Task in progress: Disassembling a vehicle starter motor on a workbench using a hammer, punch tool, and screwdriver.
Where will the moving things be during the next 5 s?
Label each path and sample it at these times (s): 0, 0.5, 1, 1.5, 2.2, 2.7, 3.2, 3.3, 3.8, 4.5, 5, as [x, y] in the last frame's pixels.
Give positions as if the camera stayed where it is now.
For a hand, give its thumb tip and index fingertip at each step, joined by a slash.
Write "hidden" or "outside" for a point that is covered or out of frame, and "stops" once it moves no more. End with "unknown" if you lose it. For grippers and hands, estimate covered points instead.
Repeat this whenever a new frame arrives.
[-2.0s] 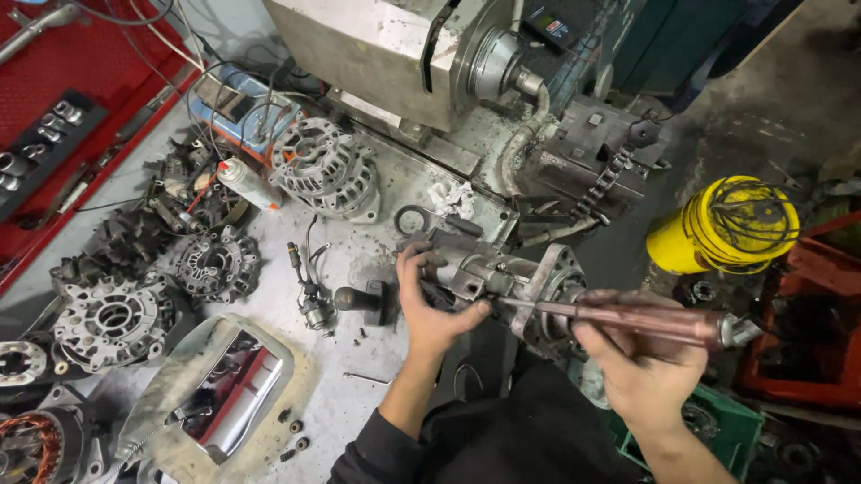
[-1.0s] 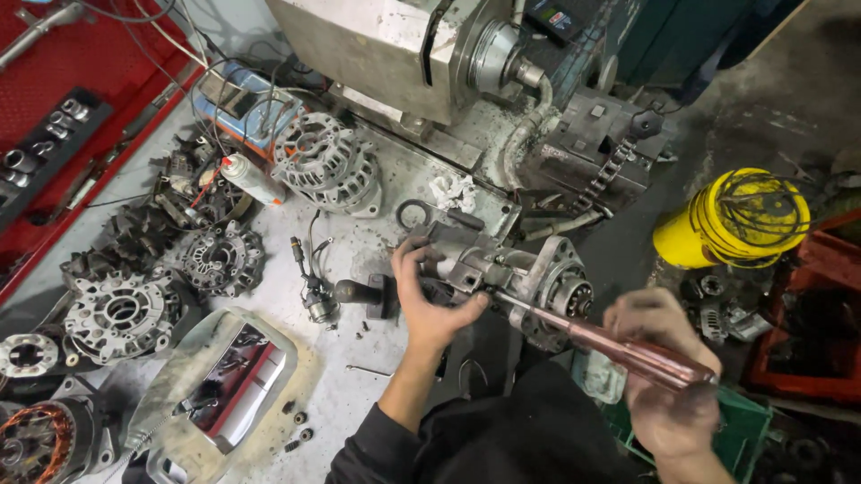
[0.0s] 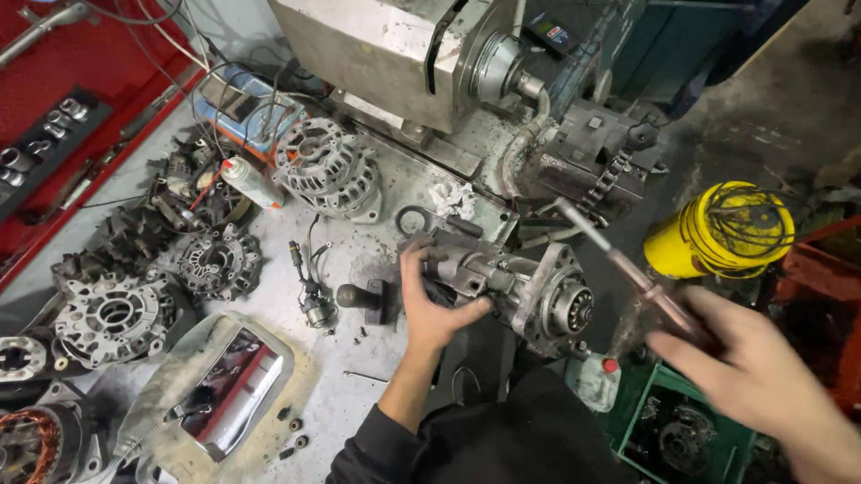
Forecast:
red-handled screwdriver: [639, 282] [536, 299] [534, 284] [533, 288] [539, 298] [542, 279] [492, 250] [487, 251] [511, 224] [485, 226] [490, 209]
starter motor housing: [533, 296] [521, 303] [533, 309] [534, 318] [550, 328] [553, 322] [529, 309] [524, 314] [522, 305] stops
cylindrical starter solenoid: [451, 261] [451, 264] [451, 255] [453, 266] [461, 278] [464, 273] [453, 270] stops
left hand: [486, 303]/[437, 255] [456, 308]/[442, 248] [492, 338]/[488, 292] [503, 327]/[499, 301] [504, 335]/[493, 308] [516, 326]/[503, 309] [508, 317]/[423, 251] [500, 308]/[410, 251] [500, 302]/[436, 250] [496, 301]/[435, 247] [493, 301]/[434, 252]
right hand: [653, 349]/[657, 325] [543, 298]/[561, 284] [545, 297]/[560, 279] [544, 297]/[559, 278] [550, 304]/[566, 289] [550, 289]/[565, 278] [509, 272]/[533, 261] [509, 273]/[532, 258] [513, 269]/[537, 250] [507, 270]/[528, 252] [506, 261]/[534, 252]

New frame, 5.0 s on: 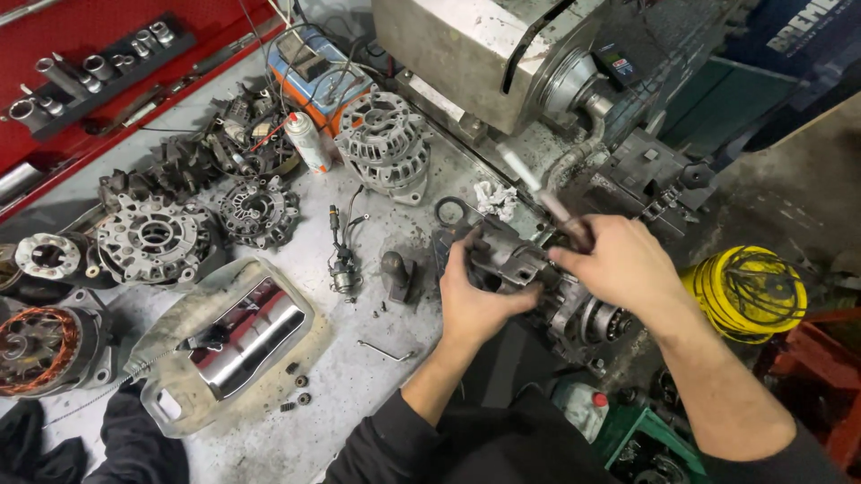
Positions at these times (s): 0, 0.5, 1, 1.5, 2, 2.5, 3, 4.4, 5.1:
red-handled screwdriver: [549, 202] [539, 212] [541, 211] [541, 203] [555, 201] [557, 200] [630, 183] [613, 211] [614, 210]
starter motor housing: [562, 300] [564, 304] [569, 299] [570, 299] [575, 303] [580, 305] [583, 298] [584, 293] [587, 291]
left hand: [536, 290]/[482, 234] [537, 291]/[489, 236] [538, 293]/[492, 237] [540, 291]/[493, 243] [546, 303]/[486, 237] [543, 310]/[499, 232] [556, 294]/[570, 239] [562, 280]/[563, 243] [562, 280]/[567, 246]
right hand: [555, 254]/[583, 251] [557, 264]/[576, 249] [552, 260]/[574, 247] [558, 264]/[575, 247] [564, 271]/[577, 262] [564, 274]/[573, 264] [592, 242]/[619, 250] [598, 231]/[618, 242] [599, 231]/[618, 241]

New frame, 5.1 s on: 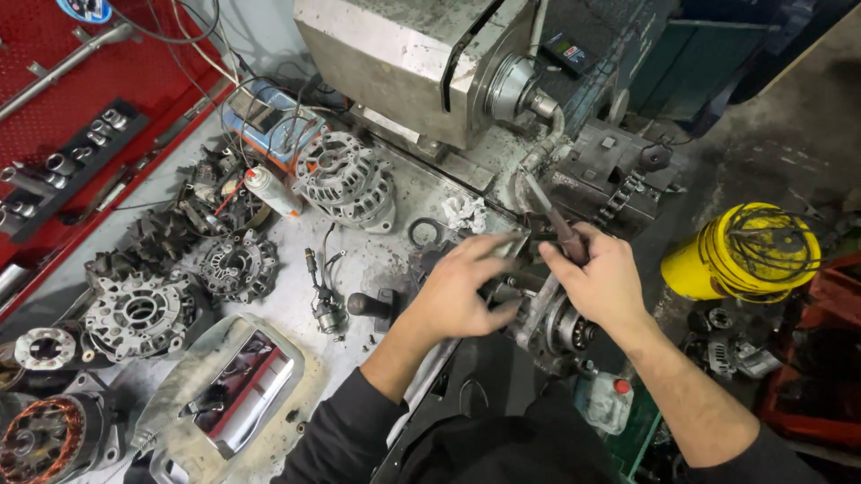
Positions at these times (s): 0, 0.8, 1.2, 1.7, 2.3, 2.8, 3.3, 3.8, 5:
red-handled screwdriver: [558, 223] [558, 223] [557, 224] [557, 219] [557, 224] [551, 223] [552, 219] [547, 219] [588, 365]
starter motor housing: [541, 312] [540, 316] [540, 315] [538, 315] [542, 318] [545, 324] [543, 321] [538, 316] [524, 329]
left hand: [512, 306]/[509, 272] [510, 308]/[508, 273] [510, 305]/[503, 264] [509, 302]/[514, 257] [509, 315]/[516, 274] [511, 276]/[503, 272] [515, 285]/[507, 265] [496, 318]/[502, 283] [449, 290]/[432, 248]
right hand: [545, 247]/[569, 253] [545, 248]/[567, 253] [544, 248]/[564, 252] [543, 246]/[563, 247] [544, 249]/[564, 251] [540, 248]/[562, 253] [541, 245]/[558, 243] [541, 245]/[558, 245] [627, 385]/[641, 356]

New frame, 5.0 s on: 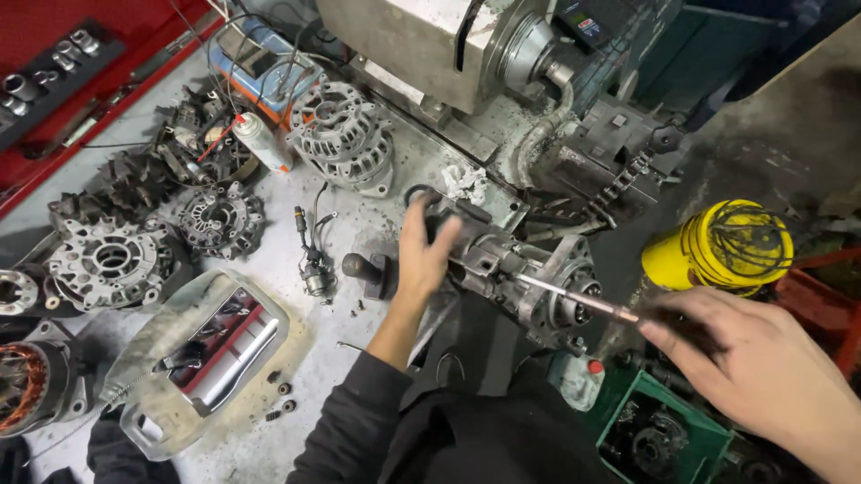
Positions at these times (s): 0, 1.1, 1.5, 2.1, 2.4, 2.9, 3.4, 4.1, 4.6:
red-handled screwdriver: [612, 309] [629, 324] [657, 325] [477, 195] [448, 201] stops
starter motor housing: [535, 282] [535, 300] [534, 295] [531, 309] [538, 303] [549, 309] [550, 377] [502, 462] outside
cylindrical starter solenoid: [455, 235] [456, 248] [456, 249] [456, 262] [466, 271] [471, 269] [484, 265] [454, 364] [389, 392]
left hand: [462, 238]/[446, 197] [471, 228]/[461, 228] [468, 231]/[461, 227] [465, 258]/[446, 235] [519, 327]/[449, 254] [525, 303]/[486, 272] [550, 371]/[524, 340] outside/[480, 461] outside/[363, 453]
right hand: [643, 334]/[657, 308] [674, 331]/[681, 299] [702, 346]/[708, 313] [494, 209]/[494, 189] [469, 215]/[466, 192] [552, 249]/[517, 258] [601, 296]/[552, 279] [499, 341]/[456, 363] [398, 379]/[381, 374]

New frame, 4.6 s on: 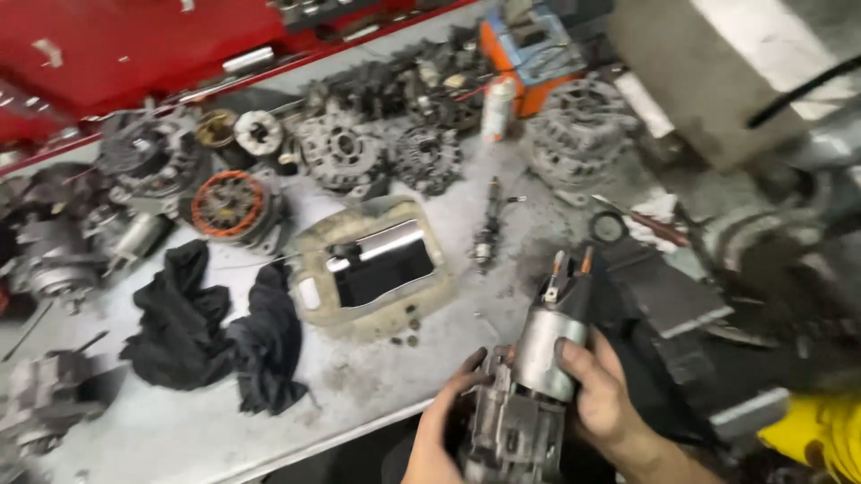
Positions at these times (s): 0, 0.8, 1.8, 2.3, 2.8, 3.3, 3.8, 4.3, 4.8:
starter motor housing: [514, 437] [396, 382] [446, 378] [455, 377] [458, 379] [419, 383] [444, 388] stops
cylindrical starter solenoid: [552, 343] [467, 348] [505, 328] [519, 338] [528, 348] [470, 354] [496, 362] [514, 377] [509, 404]
left hand: [501, 467]/[490, 376] [394, 334]/[423, 326] [425, 357]/[439, 346] [434, 347]/[440, 339] [445, 342]/[460, 337] [412, 342]/[442, 317] [439, 344]/[467, 325] [444, 339]/[468, 325] [448, 342]/[469, 327]
right hand: [570, 338]/[540, 323] [436, 370]/[451, 329] [525, 339]/[502, 306] [547, 345]/[525, 313] [548, 351]/[543, 320] [482, 365]/[500, 327] [531, 395]/[539, 350] [538, 417]/[565, 370] [579, 468]/[581, 424]

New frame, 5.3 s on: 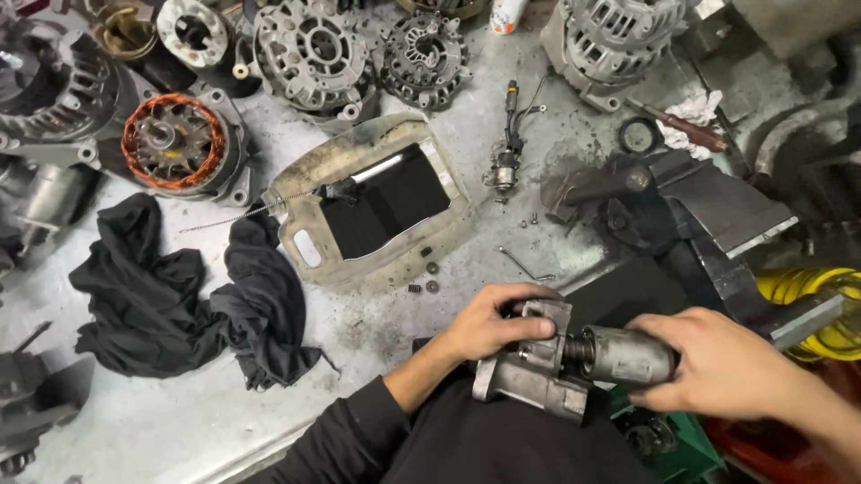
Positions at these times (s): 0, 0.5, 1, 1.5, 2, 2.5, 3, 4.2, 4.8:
starter motor housing: [530, 370] [532, 359] [515, 356] [496, 351] [478, 333] [466, 333] [469, 323] [529, 368] [524, 363]
cylindrical starter solenoid: [627, 358] [615, 316] [630, 311] [617, 310] [493, 116] [485, 122] hidden [493, 122] [493, 122]
left hand: [547, 325]/[556, 299] [534, 301]/[553, 290] [474, 287]/[517, 280] [436, 291]/[478, 281] [404, 288]/[451, 285] [387, 295]/[432, 288] [381, 290]/[428, 278] [492, 291]/[513, 294] [485, 284]/[502, 293]
right hand: [641, 398]/[626, 333] [635, 348]/[620, 323] [617, 363]/[617, 307] [608, 360]/[629, 297] [524, 148]/[541, 108] [521, 117]/[498, 104] [475, 170]/[462, 124] [536, 329]/[512, 291] [538, 349]/[521, 294]

